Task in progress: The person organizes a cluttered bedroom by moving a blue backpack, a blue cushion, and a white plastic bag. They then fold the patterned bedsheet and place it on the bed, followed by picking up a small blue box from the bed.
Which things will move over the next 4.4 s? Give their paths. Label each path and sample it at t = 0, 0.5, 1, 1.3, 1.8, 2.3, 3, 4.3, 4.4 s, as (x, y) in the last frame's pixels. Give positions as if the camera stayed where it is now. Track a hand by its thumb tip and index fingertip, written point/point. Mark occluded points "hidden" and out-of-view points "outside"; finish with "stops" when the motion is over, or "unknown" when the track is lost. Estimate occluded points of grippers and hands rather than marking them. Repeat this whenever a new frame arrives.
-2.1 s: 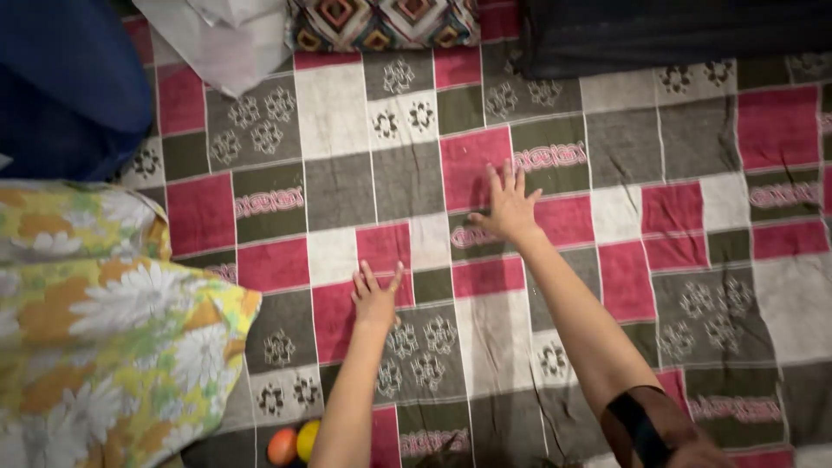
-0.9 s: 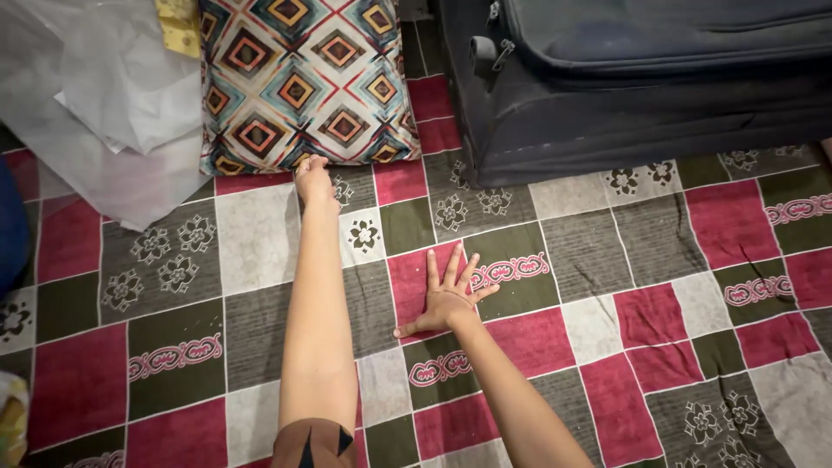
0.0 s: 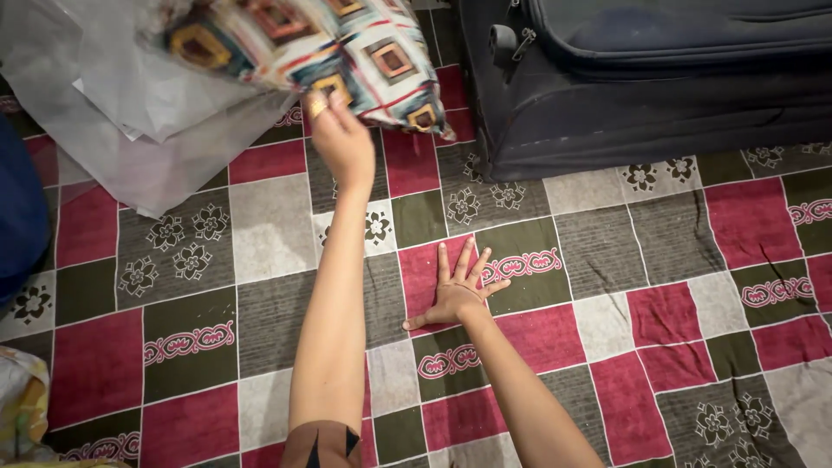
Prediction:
diamond-patterned cushion: (312, 52) (426, 62) (420, 108) (420, 108) (420, 108) (420, 108) (420, 108) hidden hidden
translucent white plastic bag: (137, 91) (137, 91) (137, 91) (156, 133) (157, 199) (249, 331) outside outside outside
left hand: (338, 100)/(328, 90) (437, 121)/(435, 106) (277, 199)/(249, 174) (274, 224)/(203, 179) (296, 302)/(258, 295) (395, 440)/(359, 421) (406, 466)/(360, 433) outside outside

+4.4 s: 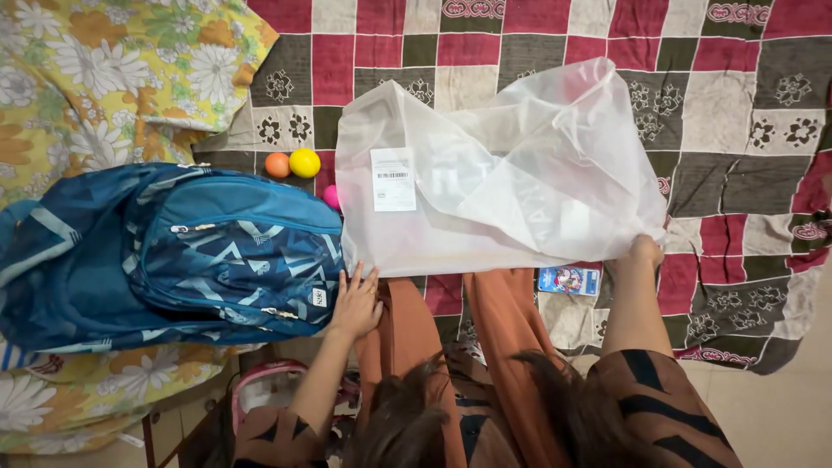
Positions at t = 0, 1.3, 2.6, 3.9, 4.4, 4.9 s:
translucent white plastic bag: (501, 179) (484, 170) (508, 161) (539, 195) (531, 196) (523, 202)
left hand: (379, 307)/(374, 277) (380, 308)/(379, 287) (427, 237)/(433, 221) (396, 281)/(401, 267) (393, 303)/(409, 266) (417, 365)/(430, 340)
right hand: (639, 225)/(651, 233) (578, 128)/(588, 114) (635, 195)/(649, 193) (721, 267)/(734, 267) (629, 267)/(687, 269) (412, 298)/(443, 271)

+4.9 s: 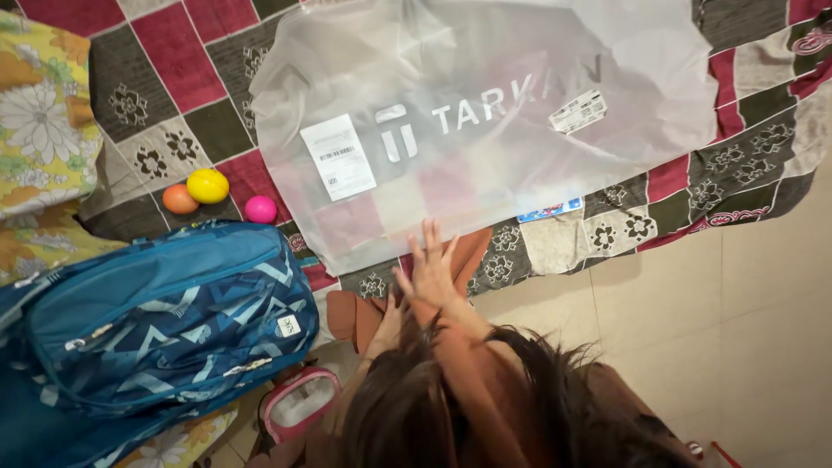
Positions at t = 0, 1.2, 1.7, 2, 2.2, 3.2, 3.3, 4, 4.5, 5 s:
left hand: (427, 324)/(432, 295) (404, 260)/(392, 231) (406, 263)/(392, 235) (405, 263)/(395, 236) (405, 264)/(396, 236) (402, 260)/(391, 233) (400, 260)/(390, 234) (399, 317)/(390, 278) (364, 250)/(356, 246) (334, 85)/(298, 43)
right hand: (395, 268)/(414, 233) (418, 250)/(420, 217) (419, 255)/(419, 222) (417, 254)/(419, 221) (417, 253)/(419, 221) (417, 251)/(415, 219) (414, 250)/(415, 219) (427, 282)/(453, 250) (460, 285)/(466, 283) (483, 239)/(493, 220)

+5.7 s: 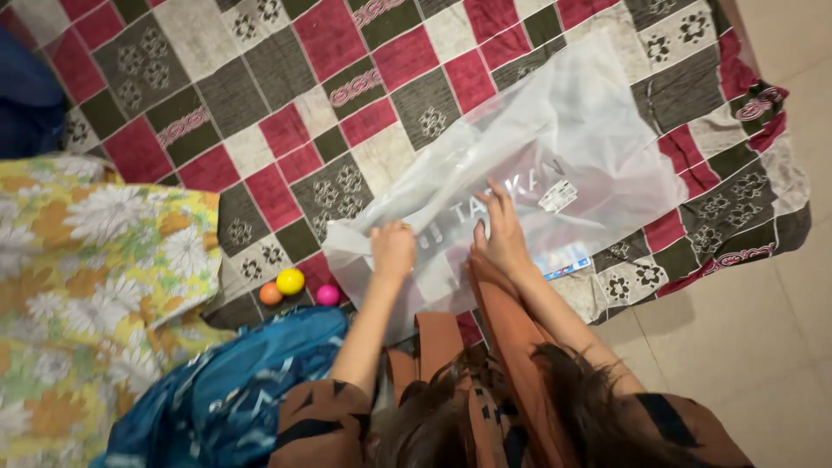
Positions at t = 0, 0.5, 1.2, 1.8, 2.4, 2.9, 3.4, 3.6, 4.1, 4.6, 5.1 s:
translucent white plastic bag: (514, 195) (517, 200) (514, 213) (509, 229) (505, 230) (507, 229) (511, 225) (507, 226) (508, 207) (502, 209) (503, 213)
left hand: (407, 239)/(407, 238) (437, 298)/(439, 298) (430, 335)/(436, 329) (475, 336)/(476, 331) (523, 313)/(520, 319) (466, 287)/(476, 299) (372, 282)/(447, 271) (409, 279)/(407, 260) (386, 295)/(374, 299) (404, 321)/(396, 320) (423, 318)/(421, 316)
right hand: (480, 225)/(477, 193) (508, 250)/(508, 251) (534, 306)/(530, 306) (529, 326)/(523, 322) (522, 330)/(522, 324) (523, 321)/(528, 324) (518, 316)/(520, 315) (516, 260)/(526, 251) (426, 329)/(425, 301) (476, 429)/(462, 401) (446, 342)/(438, 306)

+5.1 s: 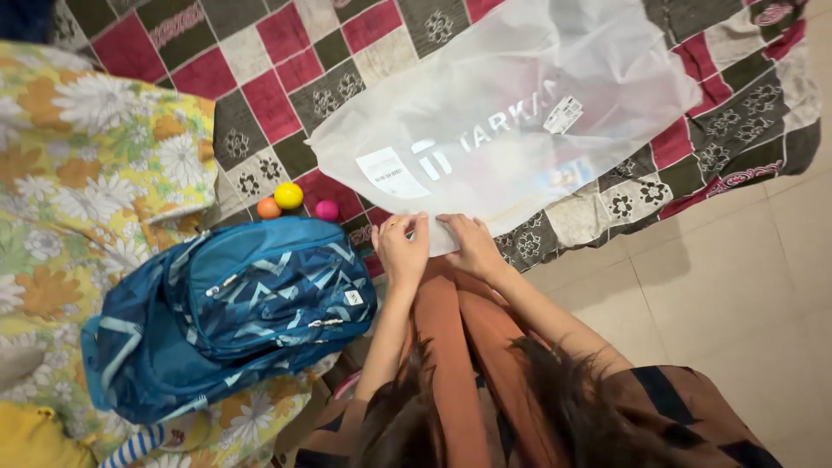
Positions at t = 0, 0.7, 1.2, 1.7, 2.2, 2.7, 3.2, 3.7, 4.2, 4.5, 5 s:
translucent white plastic bag: (510, 120) (568, 79) (563, 81) (553, 86) (517, 113) (514, 106) (513, 130) (507, 115) (507, 82) (500, 73) (501, 66)
left hand: (425, 219)/(423, 220) (501, 136)/(494, 89) (511, 118)/(510, 82) (503, 141)/(509, 109) (439, 186)/(446, 143) (427, 178)/(444, 135) (432, 172)/(458, 154) (435, 118)/(427, 115) (421, 102)/(408, 117) (427, 94)/(405, 106) (446, 112)/(444, 107)
right hand: (447, 255)/(440, 218) (643, 124)/(651, 122) (593, 144)/(630, 156) (579, 160)/(591, 174) (513, 211)/(500, 220) (613, 120)/(607, 84) (589, 153)/(565, 136) (599, 122)/(584, 111) (538, 151)/(534, 128) (549, 110)/(553, 54) (513, 140)/(525, 72)

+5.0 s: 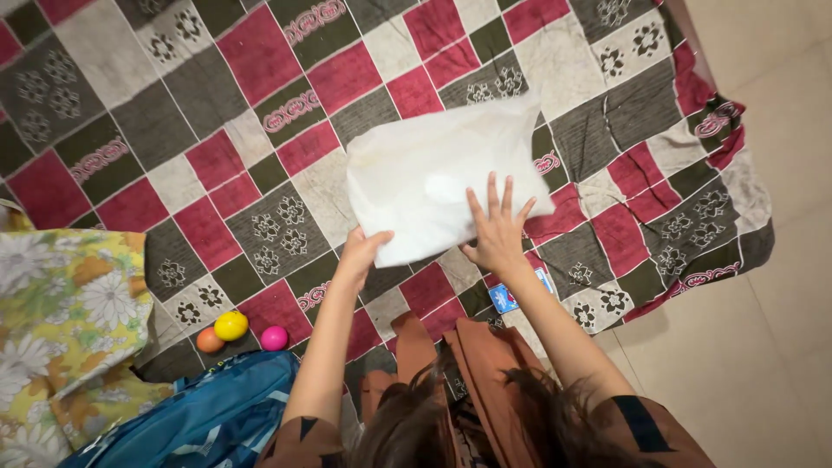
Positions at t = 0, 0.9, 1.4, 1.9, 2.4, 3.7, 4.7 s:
translucent white plastic bag: (445, 179) (500, 296) (644, 320) outside outside outside outside
left hand: (392, 230)/(391, 218) (393, 310)/(417, 236) (494, 260)/(550, 244) outside/(801, 230) outside outside outside
right hand: (465, 251)/(468, 189) (574, 340)/(558, 290) (760, 358)/(721, 320) outside outside outside outside

